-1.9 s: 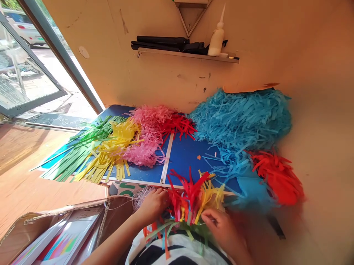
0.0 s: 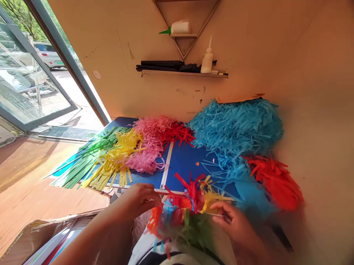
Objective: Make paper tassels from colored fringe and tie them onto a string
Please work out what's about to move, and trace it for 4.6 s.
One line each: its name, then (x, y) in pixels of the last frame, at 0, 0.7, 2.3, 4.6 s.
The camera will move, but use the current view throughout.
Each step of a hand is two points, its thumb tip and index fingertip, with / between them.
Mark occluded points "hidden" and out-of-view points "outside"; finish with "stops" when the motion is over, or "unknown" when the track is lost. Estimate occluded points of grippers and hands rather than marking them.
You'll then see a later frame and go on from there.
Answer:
multicolored paper tassel garland on white string: (185, 213) (198, 189) (194, 226) (197, 223)
left hand: (159, 202)/(159, 206) (182, 160)/(180, 164) (217, 217)/(210, 202) (209, 189)/(209, 172)
right hand: (212, 215)/(209, 211) (223, 178)/(222, 182) (218, 213)/(209, 216) unknown

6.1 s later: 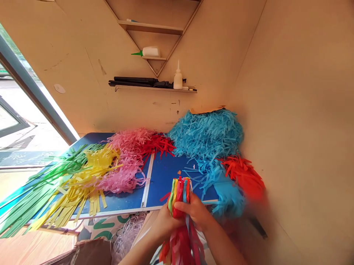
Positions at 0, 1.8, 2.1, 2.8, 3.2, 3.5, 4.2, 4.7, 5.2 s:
multicolored paper tassel garland on white string: (180, 217) (149, 206) (124, 194) (155, 196) (156, 191) (157, 194) (159, 203) (173, 203) (181, 187)
left hand: (189, 222)/(186, 205) (155, 208)/(157, 201) (136, 184)/(140, 183) (165, 187)/(163, 186) (163, 180)/(164, 177) unknown

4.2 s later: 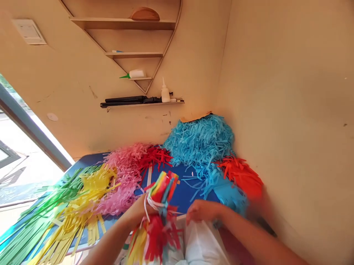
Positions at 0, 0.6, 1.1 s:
multicolored paper tassel garland on white string: (158, 217) (173, 215) (180, 197)
left hand: (170, 208)/(173, 200) (179, 213)/(182, 198) (177, 191)/(177, 187)
right hand: (187, 221)/(186, 229) (181, 203)/(185, 211) (181, 190)/(183, 176)

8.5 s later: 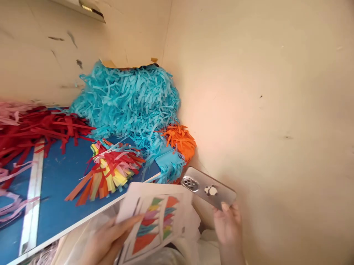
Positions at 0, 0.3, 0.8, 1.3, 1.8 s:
smartphone with panda sticker: (209, 190) (164, 224) (164, 227) (159, 227) (160, 227)
flat white tassel packaging box: (155, 225) (194, 223) (190, 220) (187, 217) (187, 217)
left hand: (129, 232)/(134, 217) (157, 200)/(165, 207) (159, 210)/(163, 221) (155, 207)/(161, 217) (153, 207)/(159, 220)
right hand: (224, 203)/(223, 199) (173, 251)/(169, 254) (184, 234)/(182, 225) (165, 237)/(166, 217) (167, 236)/(166, 219)

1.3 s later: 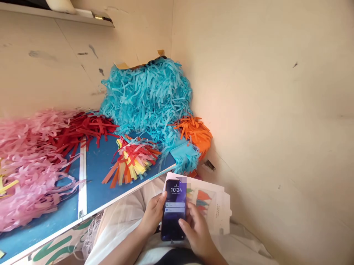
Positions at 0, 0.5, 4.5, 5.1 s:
flat white tassel packaging box: (200, 204) (200, 204) (181, 204) (113, 227)
left hand: (169, 192)/(176, 202) (167, 191)/(174, 204) (166, 198)/(164, 193) unknown
right hand: (180, 219)/(181, 202) (182, 218)/(181, 204) (201, 196)/(207, 180) (176, 191)/(172, 185)

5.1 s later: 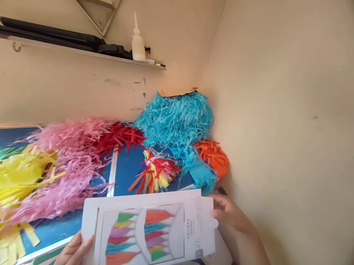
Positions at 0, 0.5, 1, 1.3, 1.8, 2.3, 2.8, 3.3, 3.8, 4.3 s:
flat white tassel packaging box: (149, 232) (132, 264) (147, 243) (140, 241) (153, 225) (157, 221) (160, 229) (148, 232) outside outside
right hand: (210, 209)/(200, 203) (147, 258)/(150, 244) (151, 205)/(143, 199) (146, 211)/(142, 210) (159, 226)/(160, 231) (164, 207)/(169, 192) (164, 205)/(167, 190) (155, 222)/(146, 221) outside/(162, 230) outside

